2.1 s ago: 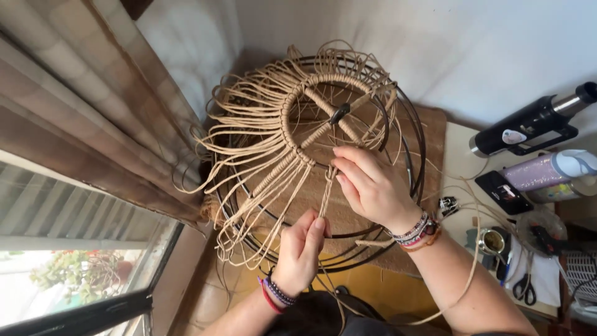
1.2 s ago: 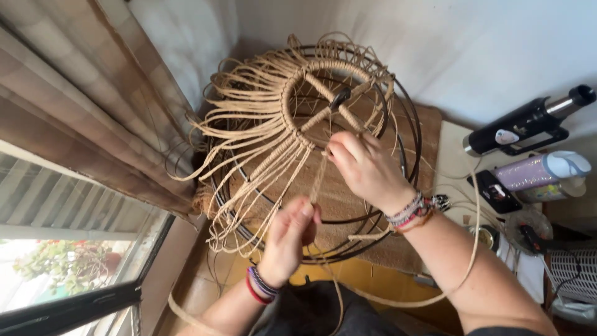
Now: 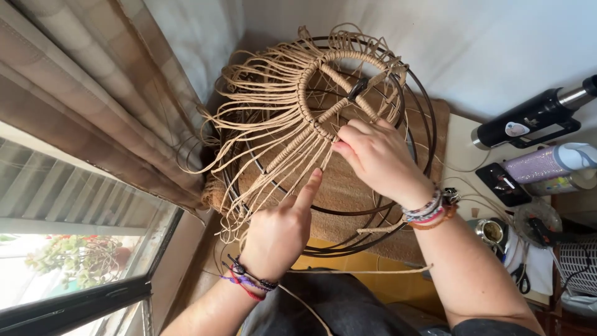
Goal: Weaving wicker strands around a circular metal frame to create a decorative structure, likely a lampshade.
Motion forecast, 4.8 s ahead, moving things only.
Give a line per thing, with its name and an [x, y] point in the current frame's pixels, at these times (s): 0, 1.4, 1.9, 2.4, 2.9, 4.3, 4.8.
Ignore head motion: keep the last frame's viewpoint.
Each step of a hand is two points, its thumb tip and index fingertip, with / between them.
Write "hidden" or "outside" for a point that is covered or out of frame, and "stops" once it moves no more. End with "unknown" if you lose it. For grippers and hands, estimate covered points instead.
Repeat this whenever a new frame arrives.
tan wicker strand: [476, 199] [476, 199] [476, 199] [476, 199] [423, 200] [482, 228] [502, 238]
left hand: [301, 208]/[316, 172] [306, 203]/[319, 167] [448, 239]/[473, 231] [466, 218]/[478, 209] [411, 183]/[418, 188] [541, 239]/[531, 232] [563, 227]/[559, 248]
right hand: [335, 145]/[347, 151] [329, 160]/[333, 124] [439, 220]/[448, 200] [451, 178]/[447, 171] [478, 190]/[477, 188] [539, 219]/[532, 219] [568, 243]/[573, 244]

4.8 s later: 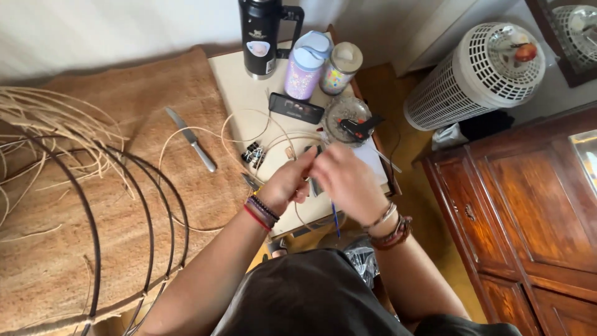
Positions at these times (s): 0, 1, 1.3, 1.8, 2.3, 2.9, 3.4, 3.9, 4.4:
tan wicker strand: [310, 168] [299, 116] [164, 144] [197, 213] [170, 182] [135, 254] outside [86, 321] [81, 325]
left hand: [311, 150]/[321, 172] [252, 141]/[267, 160] [211, 175]/[227, 181] [203, 264]/[198, 266] [200, 297]/[178, 237] outside outside outside outside
right hand: [313, 170]/[318, 168] [305, 187]/[315, 201] [277, 172]/[257, 162] [212, 143]/[199, 147] [167, 223]/[166, 232] outside/[36, 277] outside outside outside

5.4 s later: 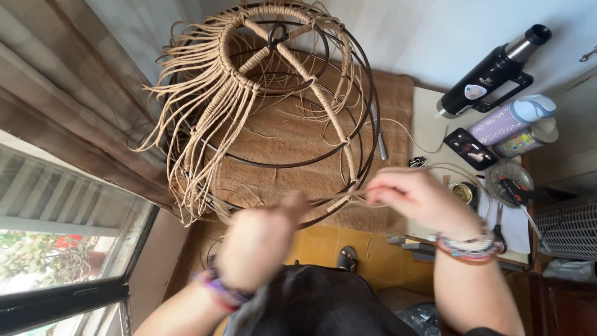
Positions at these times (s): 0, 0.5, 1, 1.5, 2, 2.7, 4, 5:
tan wicker strand: [336, 197] [321, 217] [312, 217] [312, 204] [303, 219] [270, 136] [295, 118] [297, 130]
left hand: [285, 215]/[302, 209] [330, 229]/[319, 214] [329, 228]/[314, 223] [325, 217]/[317, 193] [298, 228]/[297, 234] [274, 145]/[292, 156] [285, 133]/[301, 139] [290, 121]/[295, 127]
right hand: [374, 192]/[369, 202] [325, 222]/[332, 226] [319, 222]/[330, 226] [317, 207]/[322, 215] [311, 217]/[326, 229] [318, 156]/[309, 148] [304, 110]/[296, 134] [301, 121]/[291, 119]

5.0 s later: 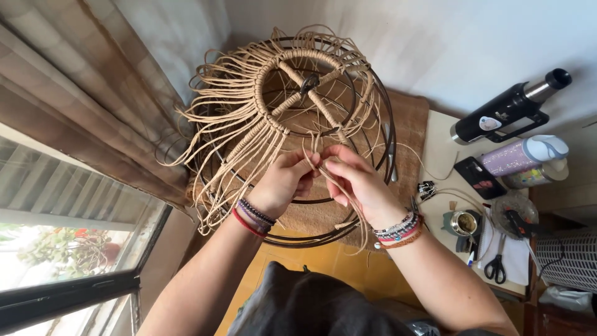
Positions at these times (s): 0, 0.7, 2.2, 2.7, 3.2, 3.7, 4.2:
tan wicker strand: [322, 168] [339, 134] [321, 199] [307, 156] [296, 168] [298, 167] [285, 157]
left hand: [316, 157]/[320, 164] [313, 159]/[307, 164] [310, 163]/[306, 167] [306, 157]/[314, 163] [290, 187]/[304, 195] [288, 190]/[302, 206] [275, 178]/[284, 191]
right hand: [328, 163]/[318, 157] [318, 161]/[314, 144] [327, 281]/[319, 285] [310, 132]/[299, 125] [299, 133]/[313, 138] [293, 140]/[313, 141] [300, 140]/[307, 134]

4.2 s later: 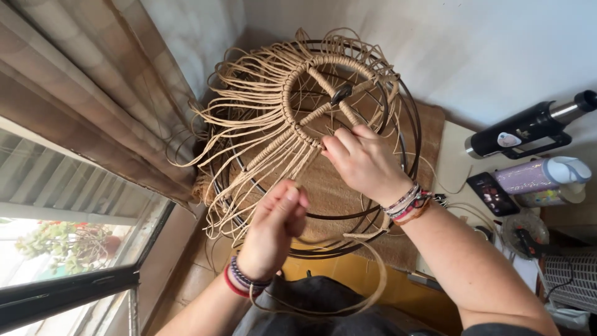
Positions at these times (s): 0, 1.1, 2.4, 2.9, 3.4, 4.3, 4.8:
tan wicker strand: [304, 168] [308, 170] [305, 176] [305, 175] [304, 183] [305, 179] [308, 160]
left hand: [295, 192]/[304, 206] [288, 214]/[304, 180] [308, 158]/[302, 155] [302, 166]/[299, 171] [283, 173]/[286, 170] [276, 172]/[273, 165] [310, 192]/[311, 173]
right hand: [320, 149]/[327, 143] [316, 153]/[332, 157] [315, 145]/[312, 145] [309, 152]/[314, 150] [307, 151]/[320, 156] [314, 156]/[318, 152] [321, 180]/[323, 140]

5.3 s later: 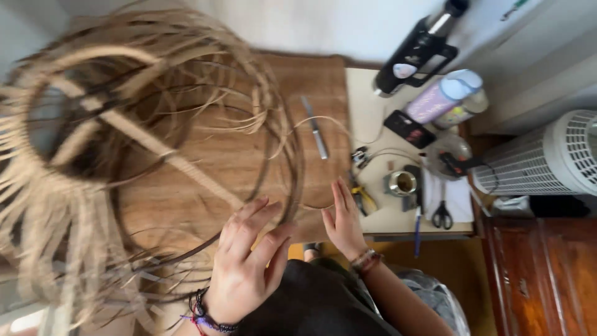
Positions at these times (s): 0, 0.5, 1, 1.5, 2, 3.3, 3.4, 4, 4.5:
wavy tan wicker strand: [326, 119] [331, 122] [377, 142] [394, 145] [397, 158] [415, 119] [403, 115] [364, 71] [344, 62]
yellow-handled pliers: [360, 194] [360, 194] [360, 194] [360, 194] [360, 194] [360, 194] [360, 194] [360, 194] [340, 202]
left hand: [286, 238]/[292, 224] [361, 195]/[368, 185] [376, 165]/[363, 134] [384, 164]/[389, 170] [438, 198]/[428, 200] [404, 129]/[403, 131] [398, 125]/[400, 133] [368, 70]/[381, 85] [355, 60]/[373, 71]
right hand: [324, 208]/[333, 183] [359, 143]/[364, 139] [360, 166]/[343, 149] [396, 211]/[390, 203] [410, 229]/[413, 214] [422, 121]/[421, 112] [425, 123]/[432, 101] [355, 158]/[358, 130] [344, 211]/[346, 195]

